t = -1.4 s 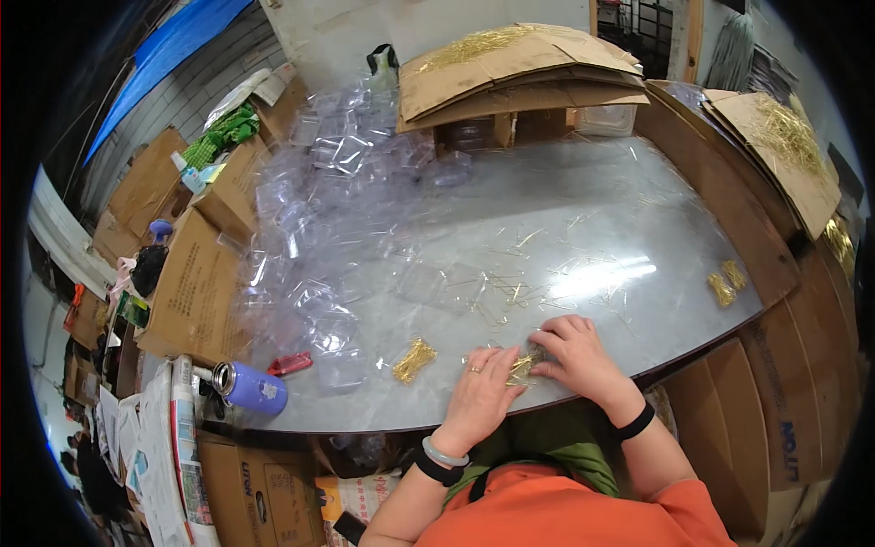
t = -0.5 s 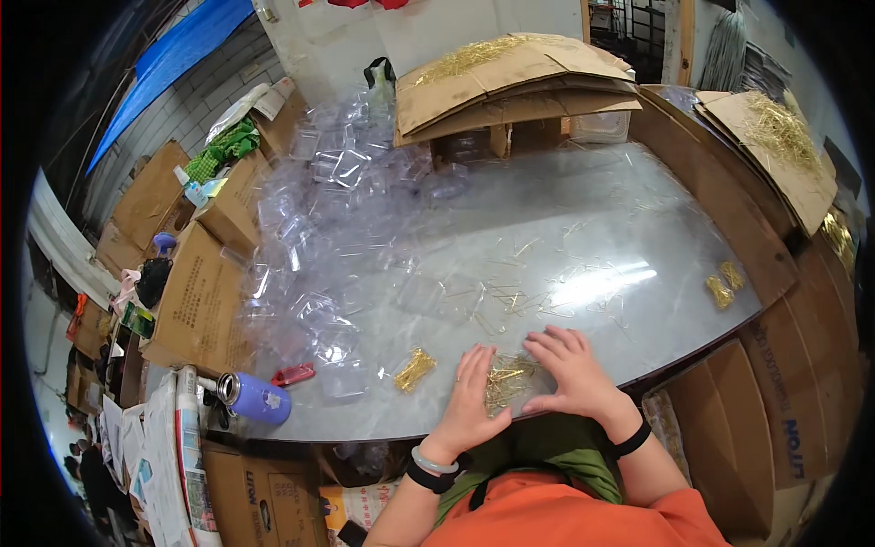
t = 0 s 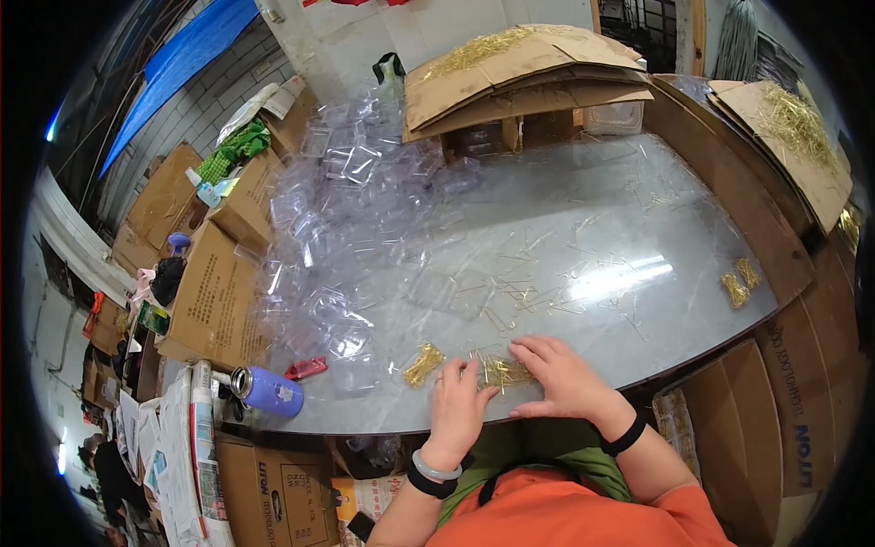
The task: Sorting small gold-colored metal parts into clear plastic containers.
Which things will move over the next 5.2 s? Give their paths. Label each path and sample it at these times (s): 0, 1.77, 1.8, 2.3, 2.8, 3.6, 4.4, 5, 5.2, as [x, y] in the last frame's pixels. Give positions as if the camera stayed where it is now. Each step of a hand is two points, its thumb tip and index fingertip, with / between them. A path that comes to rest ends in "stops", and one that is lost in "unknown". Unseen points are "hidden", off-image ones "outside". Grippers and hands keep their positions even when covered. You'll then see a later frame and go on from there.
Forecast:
bunch of gold metal pins: [500, 371] [529, 371] [529, 370] [536, 367] [528, 378] [530, 376] [529, 374] [528, 376] [523, 378]
left hand: [492, 391]/[475, 359] [527, 391]/[517, 349] [527, 390]/[518, 349] [534, 386]/[527, 348] [528, 396]/[518, 340] [527, 403]/[517, 360] [530, 391]/[513, 352] [530, 396]/[522, 354] [525, 401]/[509, 350]
right hand: [518, 395]/[514, 352] [547, 379]/[539, 353] [547, 380]/[537, 357] [541, 378]/[542, 342] [541, 396]/[531, 354] [544, 383]/[535, 353] [560, 384]/[550, 345] [548, 364]/[547, 343] [542, 385]/[538, 361]

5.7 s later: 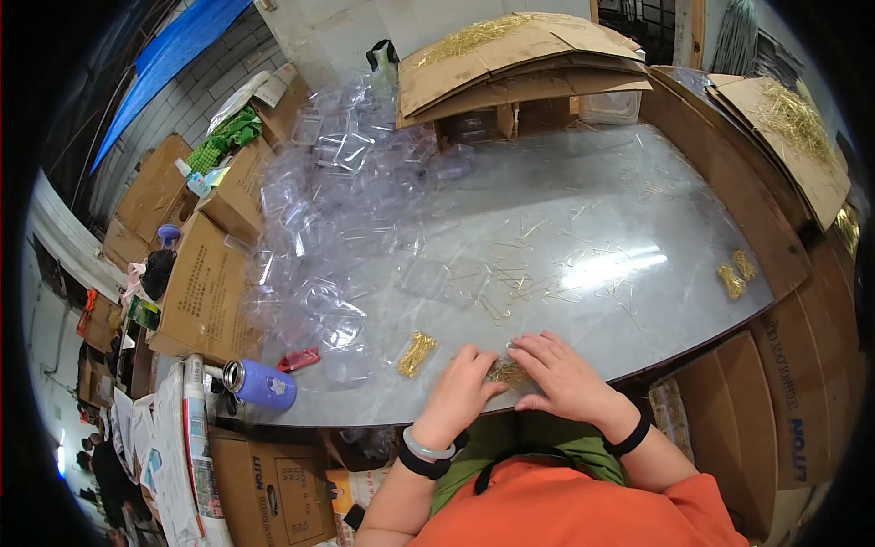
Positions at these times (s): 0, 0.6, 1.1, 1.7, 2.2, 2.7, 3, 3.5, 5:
bunch of gold metal pins: [507, 372] [510, 369] [518, 368] [519, 368] [513, 367] [541, 367] [552, 370] [550, 368] [517, 374]
left hand: [501, 388]/[493, 358] [505, 386]/[504, 351] [512, 380]/[511, 344] [514, 382]/[509, 354] [500, 373]/[495, 364] [525, 390]/[523, 343] [546, 387]/[548, 344] [542, 385]/[538, 352] [515, 397]/[502, 337]
right hand: [523, 388]/[516, 353] [530, 388]/[518, 360] [529, 383]/[521, 352] [533, 379]/[524, 350] [530, 373]/[522, 350] [550, 361]/[546, 325] [565, 385]/[564, 340] [579, 371]/[579, 349] [531, 386]/[524, 354]

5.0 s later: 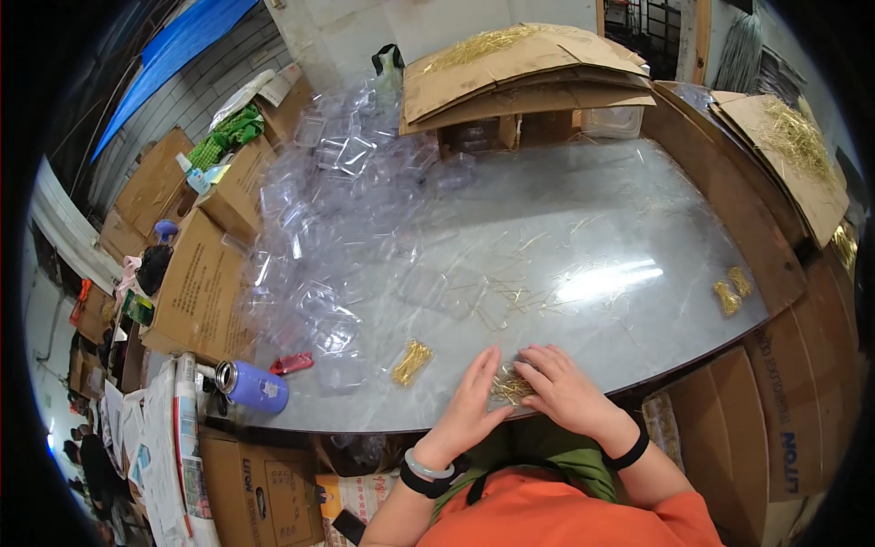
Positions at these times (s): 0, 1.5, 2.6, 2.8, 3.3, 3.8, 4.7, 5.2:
bunch of gold metal pins: [511, 386] [522, 363] [527, 363] [529, 365] [527, 365] [498, 434] [508, 383] [522, 377]
clear plastic container: hidden [459, 292] [478, 372] [486, 351] [515, 460] [499, 442] [506, 384] [521, 377]
left hand: [509, 408]/[498, 348] [473, 293]/[449, 265] [469, 382]/[451, 339] [470, 367]/[462, 343] [496, 457]/[503, 445] [496, 444]/[509, 423] [504, 405]/[486, 365] [520, 397]/[502, 354]
right hand: [525, 397]/[519, 366] [540, 370]/[531, 344] [540, 372]/[532, 348] [542, 371]/[534, 346] [541, 373]/[530, 349] [521, 438]/[498, 420] [513, 384]/[502, 357] [524, 389]/[526, 340]

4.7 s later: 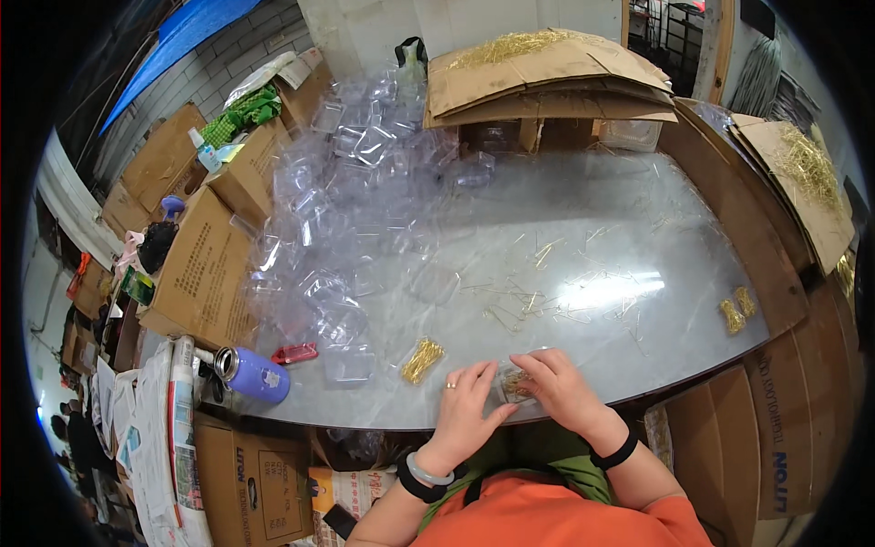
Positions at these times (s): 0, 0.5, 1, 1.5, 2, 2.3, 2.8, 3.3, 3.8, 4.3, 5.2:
bunch of gold metal pins: [517, 386] [532, 380] [531, 381] [532, 382] [534, 382] [532, 383] [531, 384] [533, 382] [528, 390] [539, 382] [538, 385]
clear plastic container: [517, 386] [532, 380] [531, 381] [532, 382] [534, 382] [532, 383] [531, 384] [533, 382] [527, 393] [539, 385] [538, 385]
left hand: [511, 407]/[496, 366] [528, 400]/[514, 356] [532, 401]/[520, 361] stops
right hand: [522, 387]/[514, 359] [534, 392]/[540, 343] [557, 379]/[560, 365] [562, 372]/[560, 357] [557, 373]/[557, 367] [562, 378]/[562, 371] [552, 376]/[550, 369] [550, 381]/[556, 352] [549, 380]/[544, 350] [565, 376]/[566, 367] [569, 367]/[573, 365]

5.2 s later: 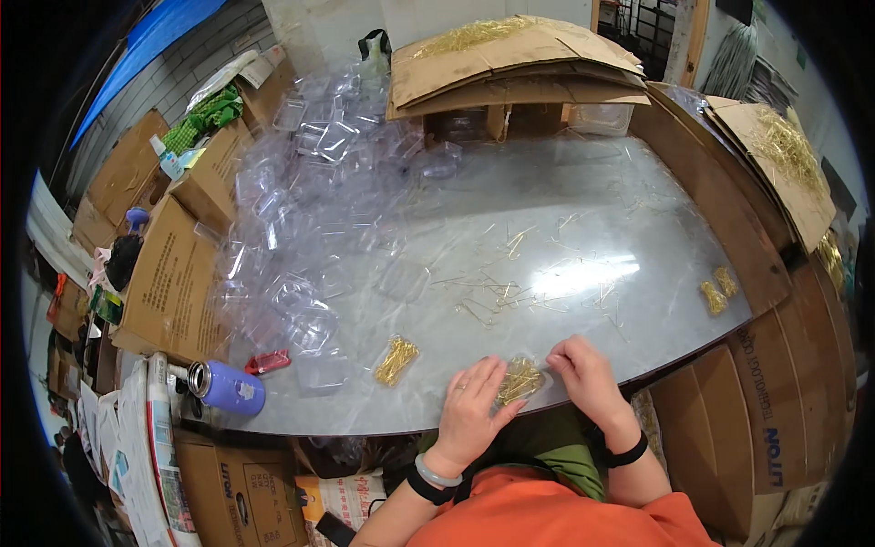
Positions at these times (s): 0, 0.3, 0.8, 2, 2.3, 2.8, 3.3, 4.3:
bunch of gold metal pins: [518, 380] [514, 383] [515, 389] [513, 389] [507, 389] [504, 394] [503, 396] [510, 363]
clear plastic container: [518, 380] [514, 383] [515, 389] [513, 389] [507, 389] [504, 394] [503, 396] [510, 363]
left hand: [519, 401]/[502, 364] [516, 400]/[500, 365] [516, 402]/[504, 365] [518, 407]/[499, 371] [515, 414]/[496, 375] [502, 409]/[485, 361] [493, 426]/[478, 345] [484, 392]/[476, 353]
right hand: [550, 359]/[553, 357] [539, 365]/[542, 364] [528, 361]/[527, 356] [525, 386]/[534, 361] [517, 397]/[520, 362] [494, 422]/[511, 367] [488, 410]/[508, 363] [499, 393]/[510, 345]

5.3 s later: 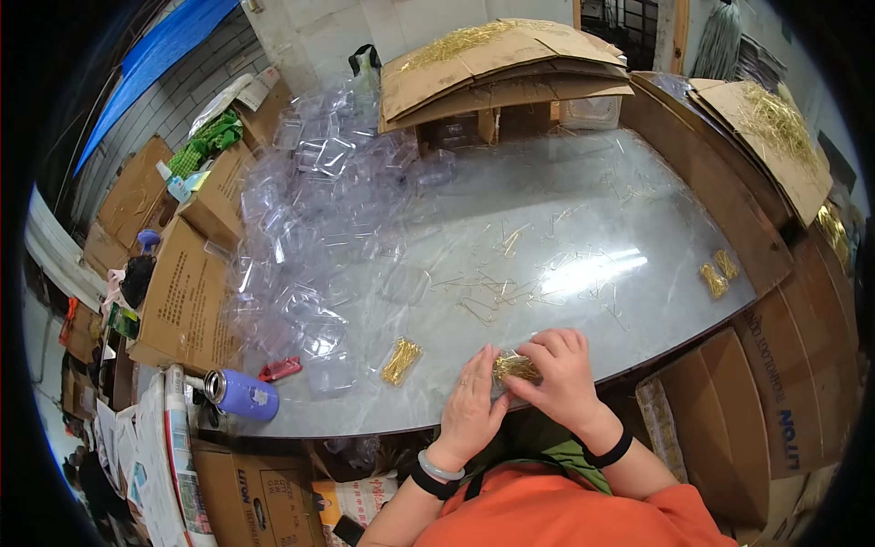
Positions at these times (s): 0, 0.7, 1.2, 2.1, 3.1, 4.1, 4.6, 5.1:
bunch of gold metal pins: [515, 366] [514, 367] [523, 362] [525, 361] [483, 361] [479, 366] [455, 354] [444, 351]
clear plastic container: [515, 366] [514, 367] [523, 362] [525, 361] [483, 361] [479, 366] [455, 354] [444, 351]
loose gold metal pins: [502, 287] [502, 287] [502, 287] [502, 287] [502, 287] [498, 295] [530, 330] [532, 332]
left hand: [509, 392]/[489, 345] [505, 396]/[475, 342] [517, 397]/[502, 338] [520, 388]/[520, 352] [482, 391]/[469, 358] [473, 393]/[464, 365] [454, 390]/[442, 361] [524, 395]/[485, 353]
right hand: [516, 371]/[523, 354] [508, 374]/[517, 346] [521, 370]/[530, 348] [551, 356]/[553, 335] [595, 309]/[618, 259] [489, 308]/[467, 271] [541, 328]/[526, 307] [588, 361]/[595, 327]

